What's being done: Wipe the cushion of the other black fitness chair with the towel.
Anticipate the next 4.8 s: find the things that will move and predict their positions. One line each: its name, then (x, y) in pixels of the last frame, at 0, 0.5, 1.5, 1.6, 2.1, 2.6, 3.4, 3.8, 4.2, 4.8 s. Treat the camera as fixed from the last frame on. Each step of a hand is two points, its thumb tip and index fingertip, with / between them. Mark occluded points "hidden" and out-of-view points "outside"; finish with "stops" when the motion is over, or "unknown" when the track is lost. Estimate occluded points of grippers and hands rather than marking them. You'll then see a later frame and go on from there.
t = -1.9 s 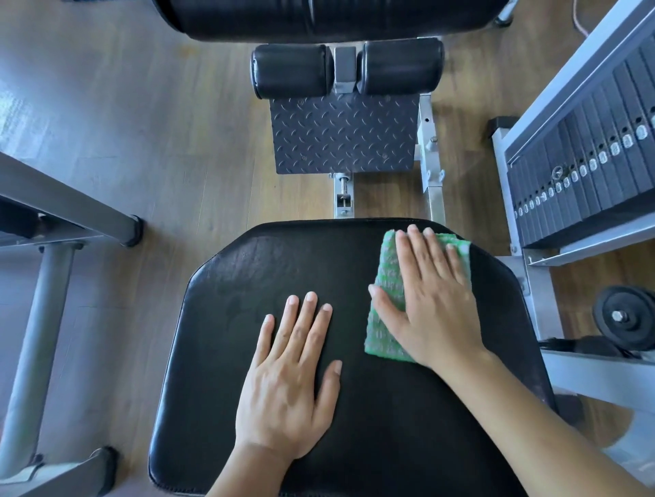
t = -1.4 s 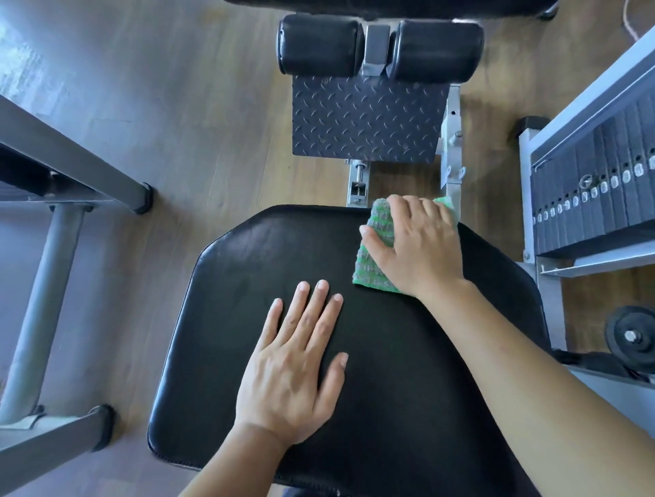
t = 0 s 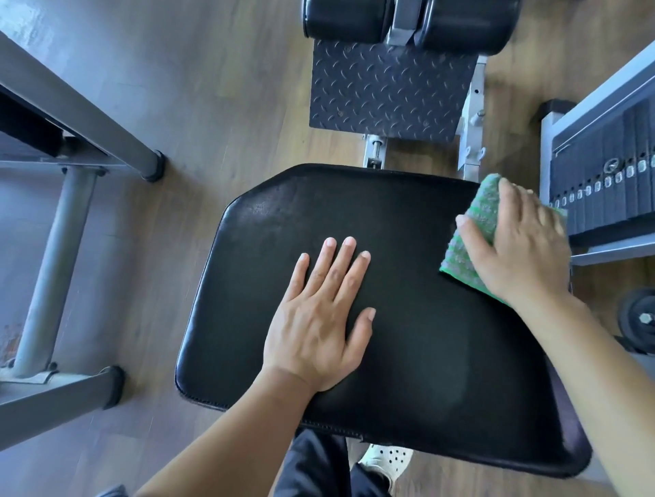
green checked towel: (504, 244) (479, 297) (321, 226) (331, 238) (342, 238) (351, 260) (273, 353) (346, 382) (319, 317) (308, 317)
left hand: (366, 306)/(360, 253) (364, 304)/(356, 250) (276, 265)/(263, 212) (269, 271)/(264, 211) (386, 222)/(371, 169) (392, 253)/(378, 197) (320, 351)/(311, 288) (395, 381)/(383, 314) (367, 303)/(335, 243) (353, 309)/(335, 247)
right hand: (466, 215)/(507, 184) (435, 275)/(471, 227) (286, 214)/(300, 172) (300, 221)/(311, 177) (461, 235)/(492, 199) (487, 268)/(517, 232) (480, 293)/(502, 250) (478, 311)/(497, 262) (469, 303)/(488, 256) (453, 274)/(470, 228)

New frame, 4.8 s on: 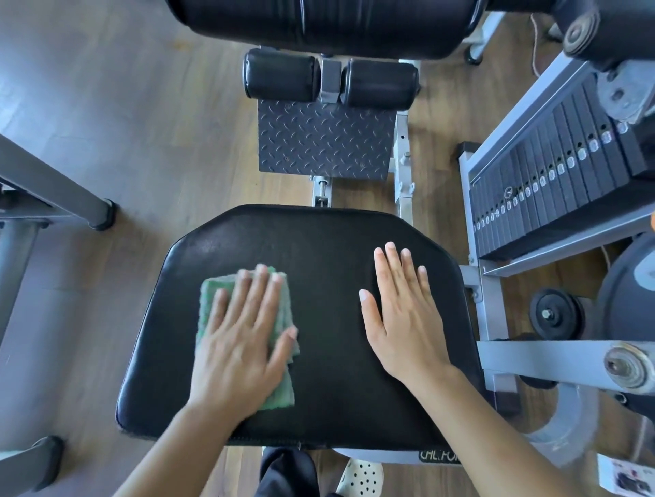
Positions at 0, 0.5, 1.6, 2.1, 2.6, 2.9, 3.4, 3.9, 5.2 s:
green checked towel: (247, 338) (231, 287) (271, 267) (294, 278) (305, 267) (354, 255) (365, 263) (340, 295) (276, 366)
left hand: (287, 326)/(270, 274) (270, 274)/(250, 231) (307, 267)/(306, 219) (330, 281)/(334, 233) (340, 271)/(348, 228) (392, 255)/(396, 213) (402, 268)/(415, 229) (372, 299)/(385, 254) (315, 354)/(305, 301)
right hand: (367, 287)/(380, 249) (366, 278)/(380, 245) (386, 267)/(405, 239) (394, 267)/(415, 238) (404, 268)/(424, 241) (419, 271)/(441, 245) (427, 274)/(444, 249) (427, 282)/(445, 253) (415, 331)/(430, 290)

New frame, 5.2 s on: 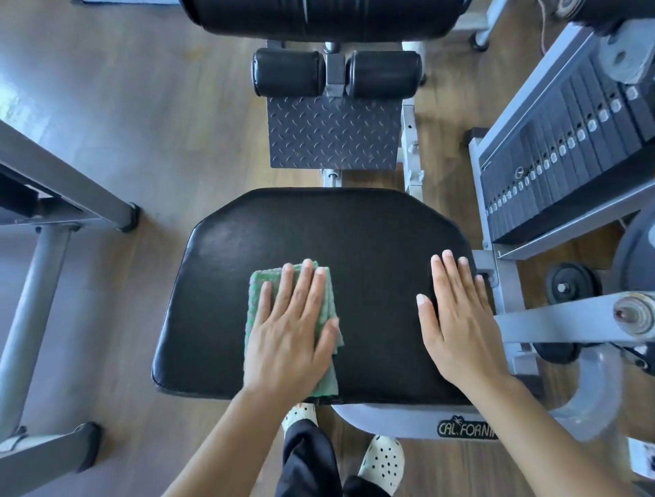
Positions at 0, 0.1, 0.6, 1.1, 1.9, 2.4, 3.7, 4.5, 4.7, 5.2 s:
green checked towel: (293, 330) (298, 351) (303, 291) (322, 264) (292, 261) (310, 281) (211, 267) (302, 262) stops
left hand: (329, 318)/(318, 270) (334, 345)/(331, 293) (340, 284)/(334, 239) (356, 255)/(349, 212) (322, 264)/(326, 220) (343, 281)/(347, 236) (244, 253)/(231, 217) (333, 247)/(328, 214) (285, 239)/(273, 222) (274, 238)/(263, 252)
right hand: (423, 294)/(437, 257) (422, 293)/(436, 257) (421, 276)/(438, 240) (418, 256)/(435, 225) (423, 252)/(439, 222) (423, 252)/(438, 224) (421, 251)/(439, 221) (420, 251)/(437, 223) (403, 245)/(422, 223) (320, 261)/(345, 263)

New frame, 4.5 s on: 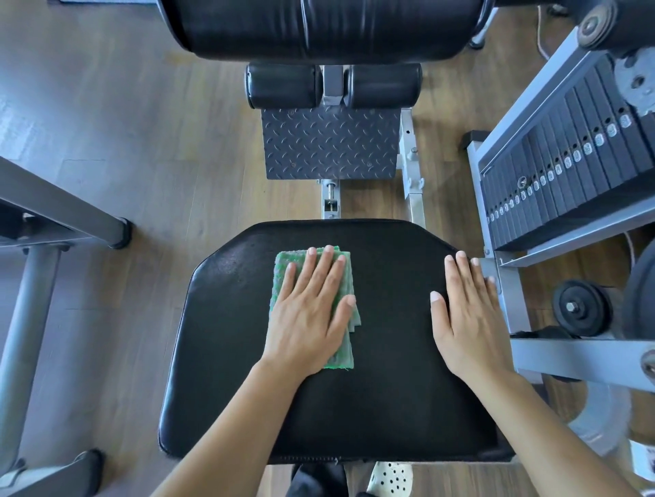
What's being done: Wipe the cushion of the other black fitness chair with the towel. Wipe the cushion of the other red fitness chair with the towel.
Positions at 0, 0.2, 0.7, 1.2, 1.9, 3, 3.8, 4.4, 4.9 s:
green checked towel: (313, 308) (317, 308) (313, 308) (285, 333) outside hidden hidden hidden hidden
left hand: (346, 293)/(338, 253) (295, 285)/(280, 263) (282, 281)/(271, 295) (249, 299)/(238, 315) unknown
right hand: (436, 292)/(451, 257) (419, 289)/(436, 259) (330, 302)/(358, 305) (308, 307)/(325, 313) outside unknown

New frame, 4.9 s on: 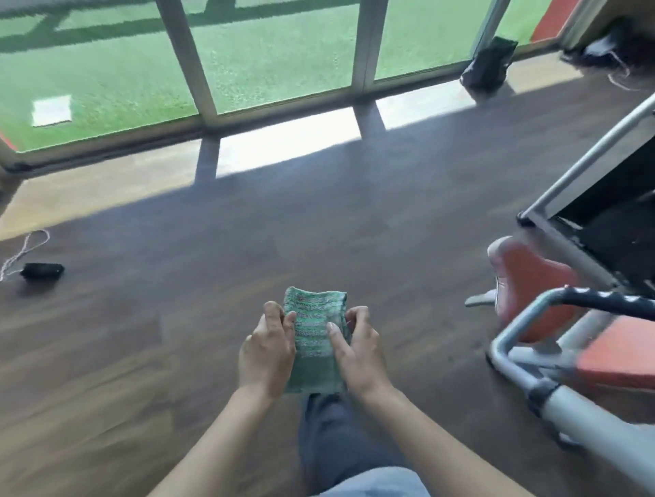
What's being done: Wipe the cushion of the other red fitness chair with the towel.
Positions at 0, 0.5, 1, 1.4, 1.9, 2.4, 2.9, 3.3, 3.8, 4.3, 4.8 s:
green checked towel: (315, 340) (406, 183) (485, 145) (535, 164) (582, 213) (548, 274) (541, 278) (553, 280) (566, 285) stops
left hand: (291, 310)/(279, 318) (395, 159)/(385, 165) (490, 124)/(478, 127) (549, 146)/(537, 148) (604, 203)/(592, 199) (568, 272)/(561, 268) (553, 285)/(564, 291) (562, 292)/(576, 298) (576, 296)/(588, 304) (579, 301)/(591, 311) (579, 297)/(593, 312)
right hand: (330, 321)/(345, 320) (420, 178)/(432, 181) (497, 150)/(506, 153) (546, 175)/(551, 175) (587, 224)/(590, 227) (549, 282)/(552, 288) (547, 295)/(552, 314) (536, 302)/(544, 321) (537, 303)/(540, 322) (541, 301)/(542, 322) (549, 298)/(556, 322)

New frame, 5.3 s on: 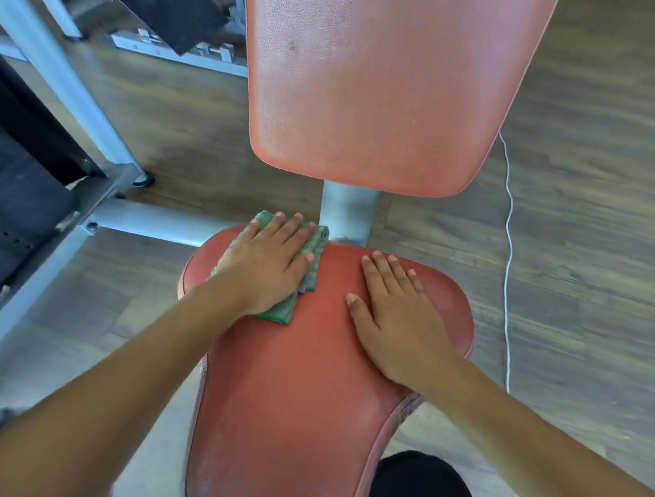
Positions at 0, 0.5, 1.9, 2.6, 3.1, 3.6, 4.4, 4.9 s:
green checked towel: (274, 266) (268, 286) (244, 272) (246, 291) (247, 268) (275, 278) (241, 265) (232, 247)
left hand: (313, 248)/(313, 214) (302, 280)/(318, 234) (277, 260)/(291, 217) (277, 282)/(298, 236) (285, 257)/(294, 216) (317, 268)/(324, 224) (281, 253)/(282, 217) (267, 223)/(262, 218)

